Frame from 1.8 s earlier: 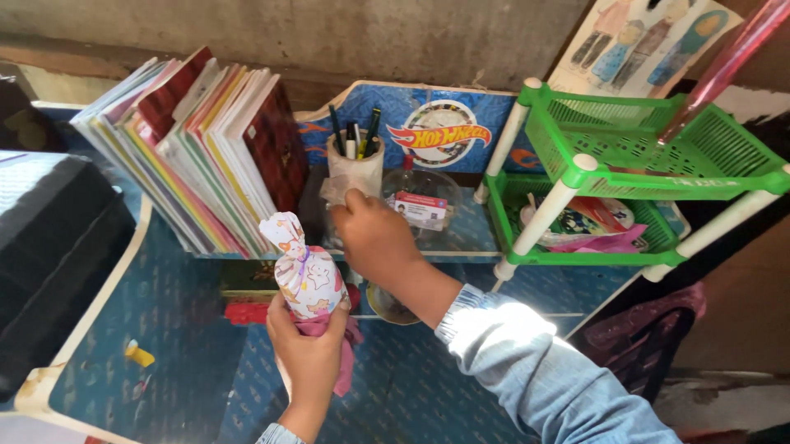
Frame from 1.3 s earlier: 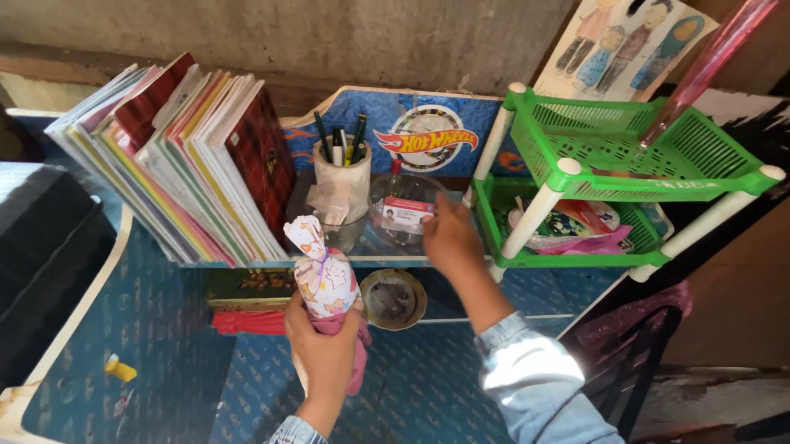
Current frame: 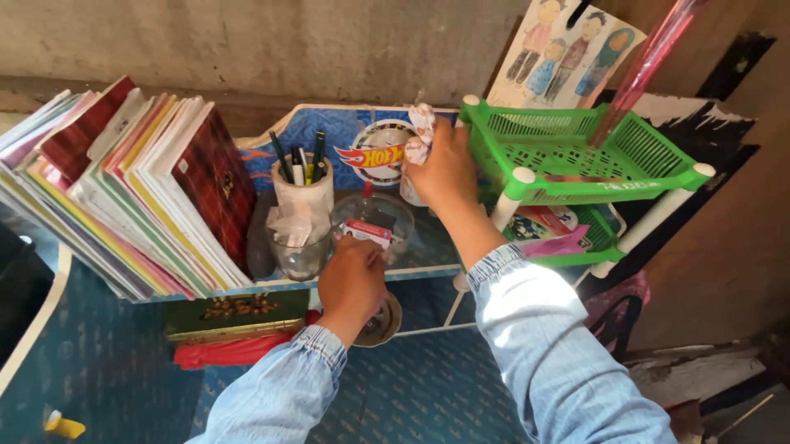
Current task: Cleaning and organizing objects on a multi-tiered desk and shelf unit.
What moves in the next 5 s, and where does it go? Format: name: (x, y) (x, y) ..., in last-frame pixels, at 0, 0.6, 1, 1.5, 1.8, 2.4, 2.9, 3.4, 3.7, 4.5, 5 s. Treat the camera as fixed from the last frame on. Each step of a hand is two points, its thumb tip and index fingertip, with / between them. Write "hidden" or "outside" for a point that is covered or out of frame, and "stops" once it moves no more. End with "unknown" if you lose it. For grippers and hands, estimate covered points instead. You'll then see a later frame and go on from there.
patterned paper-wrapped gift: (417, 160) (410, 183) (416, 176) (414, 187) stops
pink cleaning cloth: hidden (375, 307) (380, 302) (359, 368) (391, 338) (341, 326) (353, 332) (425, 388) (393, 381) (371, 340) (378, 344)
clear plastic bottle with red label: hidden hidden hidden hidden hidden hidden (430, 300) (448, 294) (427, 281) (436, 220) (438, 224)
left hand: (379, 256)/(380, 253) (378, 260)/(379, 257) (381, 257)/(378, 233) (406, 333)/(392, 302) (380, 332)/(375, 312) (333, 324)/(325, 320) (357, 315)/(350, 309) (439, 364)/(433, 322) (421, 347)/(424, 316) (385, 310)/(371, 256) (394, 306)/(366, 252)
right hand: (406, 162)/(434, 122) (402, 180)/(432, 134) (399, 197)/(439, 141) (407, 312)/(391, 309) (422, 311)/(401, 310) (391, 280)/(395, 267) (416, 304)/(433, 290) (447, 295)/(464, 257) (430, 266)/(443, 211) (422, 183)/(431, 153) (440, 182)/(434, 170)

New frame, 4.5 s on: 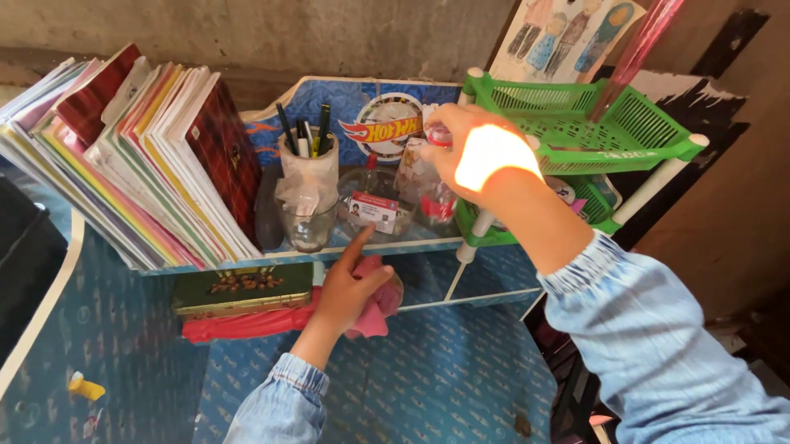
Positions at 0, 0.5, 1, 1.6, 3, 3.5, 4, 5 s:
pink cleaning cloth: (375, 302) (380, 305) (378, 312) (291, 328) (268, 403) (353, 352) (358, 362) (422, 355)
small speckled beige cylinder: hidden hidden hidden hidden hidden (412, 272) (422, 219) (424, 223)
left hand: (388, 273)/(374, 225) (396, 271)/(369, 221) (392, 281)/(369, 238) (291, 309)/(293, 282) (246, 376)/(250, 366) (353, 310)/(353, 302) (361, 318)/(360, 309) (391, 311)/(418, 314)
right hand: (424, 151)/(432, 123) (439, 155)/(433, 145) (440, 152)/(440, 140) (365, 197)/(372, 175) (369, 253)/(377, 238) (405, 285)/(417, 259) (417, 234)/(438, 202) (419, 374)/(430, 323)

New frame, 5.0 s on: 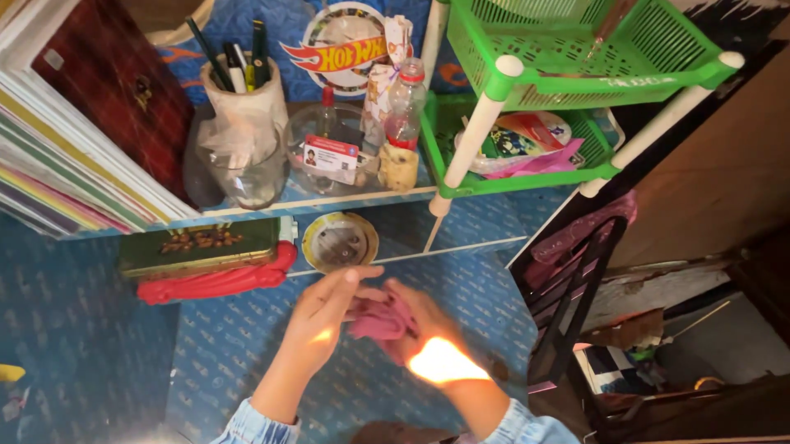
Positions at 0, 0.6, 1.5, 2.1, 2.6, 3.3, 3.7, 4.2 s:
pink cleaning cloth: (380, 319) (413, 306) (300, 361) (303, 348) (293, 356) (286, 370) (212, 421) hidden
long flat yellow strip: hidden hidden hidden (379, 278) (333, 313) (380, 343) (287, 314) (241, 206)
left hand: (346, 272)/(379, 274) (262, 340)/(267, 334) (306, 380)/(299, 344) (318, 369)/(319, 338) (325, 362)/(298, 334) (291, 372)/(256, 346) (282, 350)/(275, 322) (220, 314)/(232, 293)
right hand: (383, 335)/(395, 282) (409, 318)/(419, 292) (380, 290)/(387, 269) (408, 280)/(407, 283) (402, 328)/(407, 296) (442, 359)/(432, 346) (389, 356)/(380, 338) (272, 308)/(270, 281)

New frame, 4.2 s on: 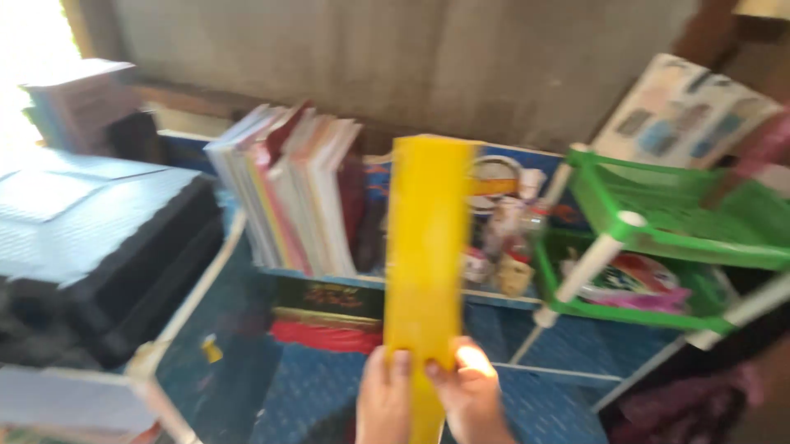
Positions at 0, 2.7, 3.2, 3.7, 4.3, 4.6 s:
pink cleaning cloth: hidden hidden hidden hidden (392, 416) (374, 441)
long flat yellow strip: (427, 284) (484, 156) (488, 150) (490, 161) hidden hidden
right hand: (434, 365)/(435, 344) (475, 157)/(488, 155) (489, 160)/(486, 145) (515, 120)/(521, 108) (404, 418)/(403, 398) outside

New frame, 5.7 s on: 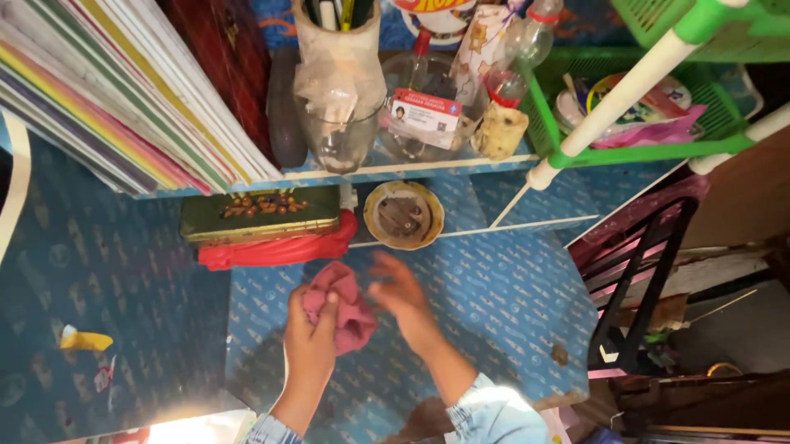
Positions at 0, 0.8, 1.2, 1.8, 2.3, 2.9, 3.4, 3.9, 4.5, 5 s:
pink cleaning cloth: (342, 307) (377, 227) (373, 211) (348, 261) (342, 243) (344, 231) (337, 247) (397, 268) (412, 341) (405, 273)
round yellow-rimmed ashtray: (402, 215) (444, 192) (432, 192) stops
gold chocolate tin: (260, 213) (260, 213) (260, 213) (260, 213) (251, 213) (251, 214) (251, 214) (300, 245) (333, 332) (322, 331)
red and white toy piano: (276, 252) (276, 252) (276, 252) (276, 252) (246, 248) (237, 246) (228, 247) (262, 303) (314, 387) (239, 367)
left hand: (333, 297)/(317, 284) (377, 241)/(357, 215) (348, 239)/(342, 212) (269, 259)/(261, 250) (229, 239)/(254, 274) (220, 245)/(235, 261) (204, 238)/(198, 247) (200, 267)/(246, 263) (291, 354)/(293, 339) (292, 330)/(267, 303)
right hand: (381, 284)/(386, 257) (438, 238)/(465, 217) (378, 231)/(368, 214) (358, 253)/(353, 244) (312, 204)/(346, 195) (322, 214)/(358, 208) (319, 214)/(337, 208) (375, 261)/(384, 231) (394, 340)/(393, 324) (408, 272)/(412, 259)

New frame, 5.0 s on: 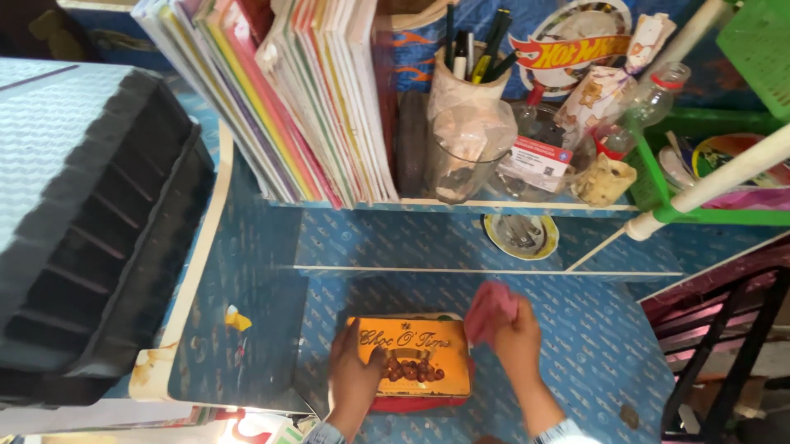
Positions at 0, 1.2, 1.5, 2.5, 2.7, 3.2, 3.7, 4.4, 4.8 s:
pink cleaning cloth: (490, 311) (311, 230) (313, 285) (397, 342) (466, 371) (453, 343) (424, 260) (401, 261) (469, 359)
gold chocolate tin: (412, 356) (383, 346) (383, 346) (383, 346) (405, 351) (400, 300) (372, 235) (354, 226) (354, 223)
red and white toy piano: (417, 402) (417, 402) (417, 402) (417, 402) (417, 402) (417, 402) (417, 402) (417, 402) (407, 357)
left hand: (378, 351)/(357, 322) (297, 269)/(255, 237) (299, 269)/(261, 237) (334, 320)/(312, 306) (359, 350)/(334, 336) (346, 306)/(324, 285) (341, 251)/(318, 222) (328, 248)/(313, 223) (353, 343)/(335, 313)
right hand: (493, 311)/(498, 298) (320, 246)/(313, 230) (319, 282)/(309, 266) (406, 310)/(401, 310) (469, 328)/(469, 338) (458, 313)/(453, 296) (438, 238)/(438, 223) (408, 258)/(412, 228) (473, 316)/(471, 317)

